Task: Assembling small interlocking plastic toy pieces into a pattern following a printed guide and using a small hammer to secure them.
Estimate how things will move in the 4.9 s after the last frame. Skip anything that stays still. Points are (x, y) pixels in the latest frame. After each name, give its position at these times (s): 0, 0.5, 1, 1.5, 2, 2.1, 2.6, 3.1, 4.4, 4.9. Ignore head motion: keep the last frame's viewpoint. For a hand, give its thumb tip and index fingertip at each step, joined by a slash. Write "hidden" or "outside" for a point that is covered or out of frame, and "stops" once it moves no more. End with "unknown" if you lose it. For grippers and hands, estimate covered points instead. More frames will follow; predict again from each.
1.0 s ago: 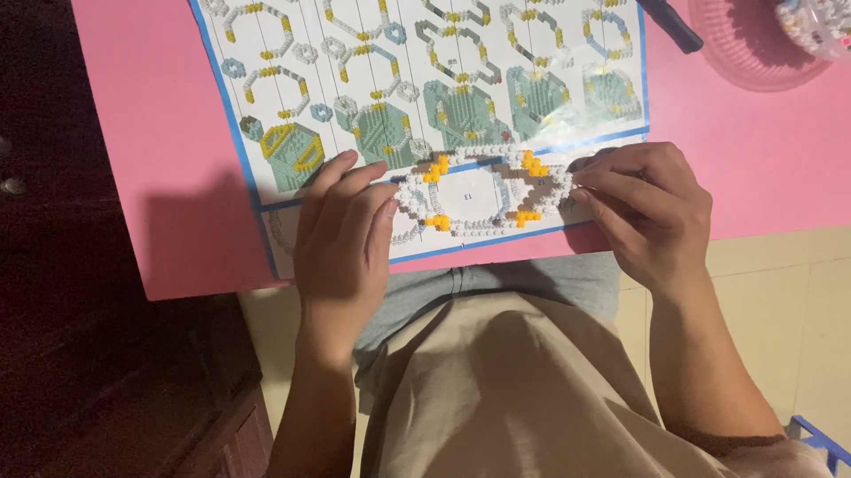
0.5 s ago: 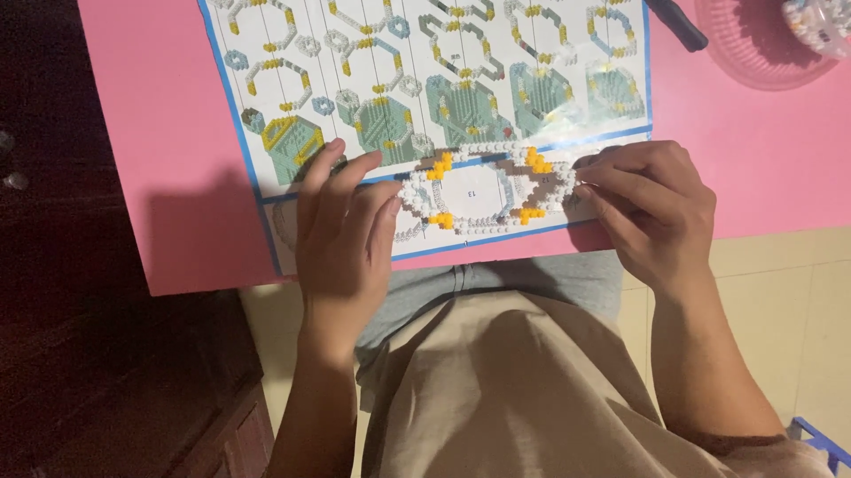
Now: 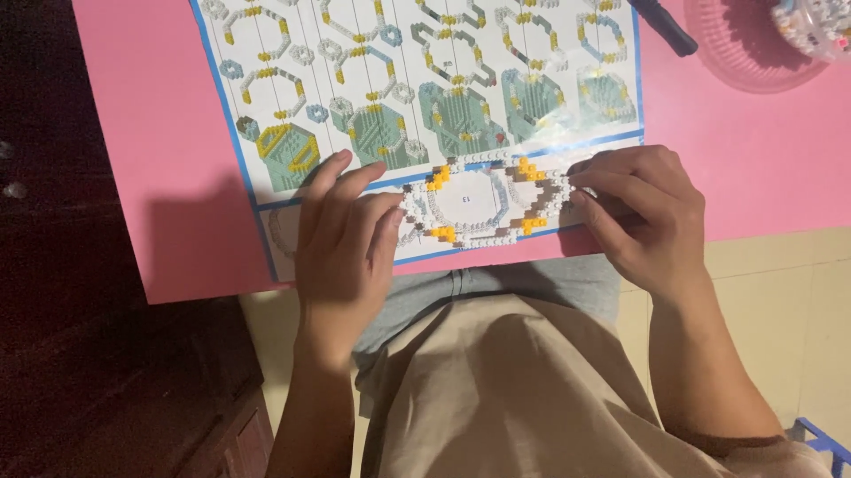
left hand: (392, 208)/(394, 204) (392, 207)/(396, 205) (390, 205)/(395, 199) (407, 211)/(399, 180) (433, 218)/(400, 182) (433, 217)/(399, 184) (431, 220)/(399, 187) (431, 218)/(400, 186) (398, 190)/(393, 169) (401, 199)/(401, 174)
right hand: (578, 188)/(575, 186) (578, 188)/(575, 185) (572, 189)/(573, 189) (569, 194)/(570, 184) (555, 208)/(564, 186) (550, 211)/(563, 189) (556, 203)/(564, 187) (557, 201)/(568, 186) (581, 199)/(583, 185) (564, 200)/(570, 177)

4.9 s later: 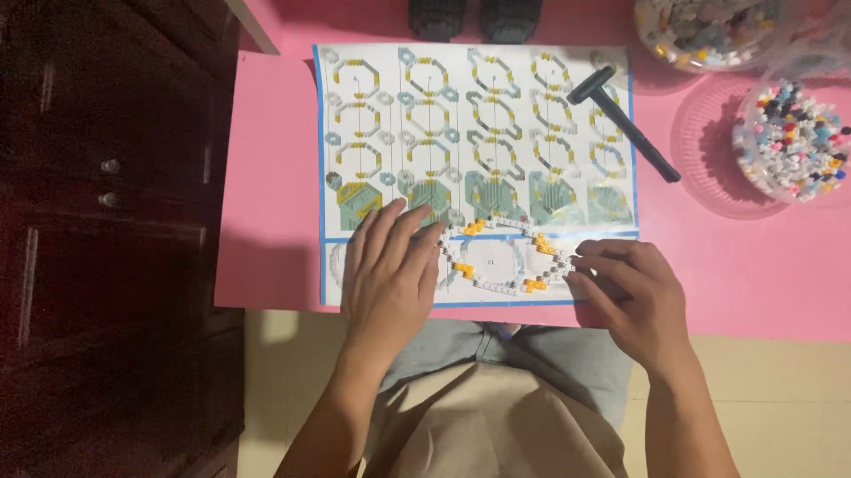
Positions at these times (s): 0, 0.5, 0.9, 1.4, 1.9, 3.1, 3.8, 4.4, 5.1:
white and yellow block ring: (505, 255) (518, 262) (503, 201) (487, 242) (475, 240) (466, 216) stops
left hand: (440, 248)/(443, 229) (440, 260)/(440, 250) (409, 226)/(407, 198) (430, 250)/(431, 224) (474, 282)/(467, 218) (465, 254)/(456, 210) (485, 249)/(493, 186) (488, 244)/(489, 192) (482, 239)/(491, 192)
right hand: (570, 275)/(577, 258) (610, 274)/(605, 265) (599, 201)/(597, 186) (671, 258)/(659, 261) (639, 268)/(650, 250) (616, 254)/(615, 238) stops

